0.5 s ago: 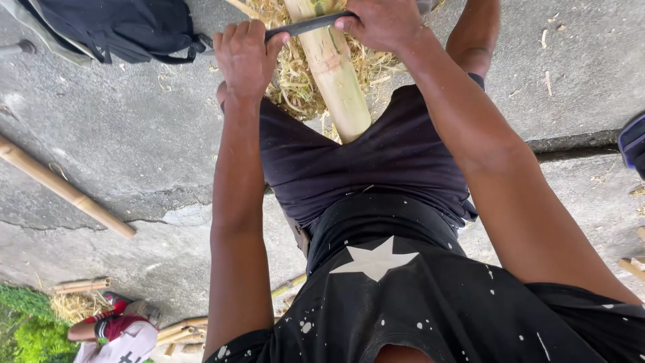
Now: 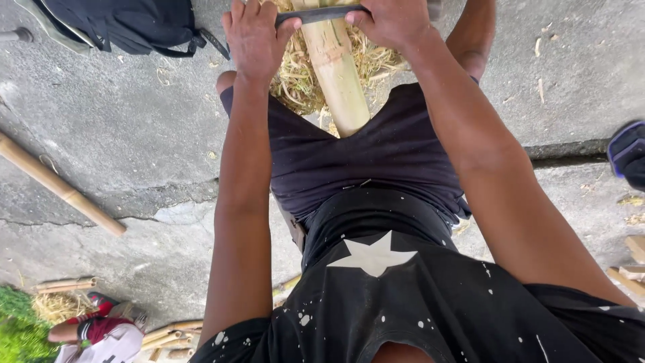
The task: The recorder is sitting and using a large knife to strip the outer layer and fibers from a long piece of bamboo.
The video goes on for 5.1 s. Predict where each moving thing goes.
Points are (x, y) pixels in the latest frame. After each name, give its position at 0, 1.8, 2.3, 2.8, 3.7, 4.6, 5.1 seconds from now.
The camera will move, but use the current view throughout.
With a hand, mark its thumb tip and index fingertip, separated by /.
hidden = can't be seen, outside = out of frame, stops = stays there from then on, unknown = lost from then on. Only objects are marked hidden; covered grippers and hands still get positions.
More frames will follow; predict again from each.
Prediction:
large dark metal knife: (321, 14) (330, 28) (337, 37) (328, 26) (338, 26) (345, 47) (356, 65)
left hand: (301, 25)/(273, 20) (308, 32)/(289, 22) (321, 47)/(300, 40) (311, 29)/(288, 18) unknown
right hand: (351, 18)/(360, 7) (355, 31)/(387, 34) (369, 45)/(392, 45) (358, 29)/(387, 30) (363, 32)/(394, 32) (373, 56)/(396, 56) (382, 72)/(406, 73)

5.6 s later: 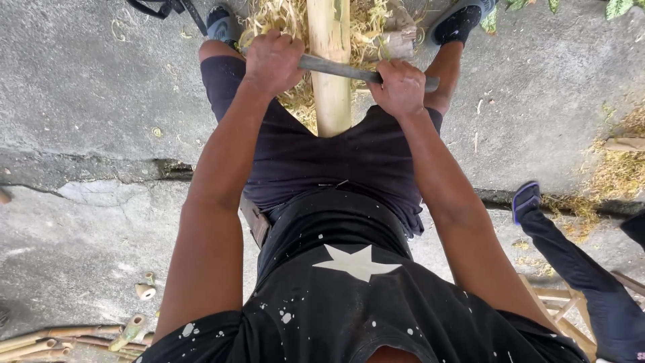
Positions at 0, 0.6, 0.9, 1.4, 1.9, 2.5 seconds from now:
large dark metal knife: (341, 70) (343, 18) (348, 10) (352, 46) (352, 44) outside
left hand: (302, 69)/(291, 54) (306, 22)/(293, 11) (306, 5)/outside (317, 41)/(296, 45) (316, 41)/(299, 44) outside
right hand: (370, 79)/(382, 74) (390, 23)/(389, 21) (391, 12)/(389, 8) (386, 50)/(391, 51) (392, 41)/(394, 42) outside

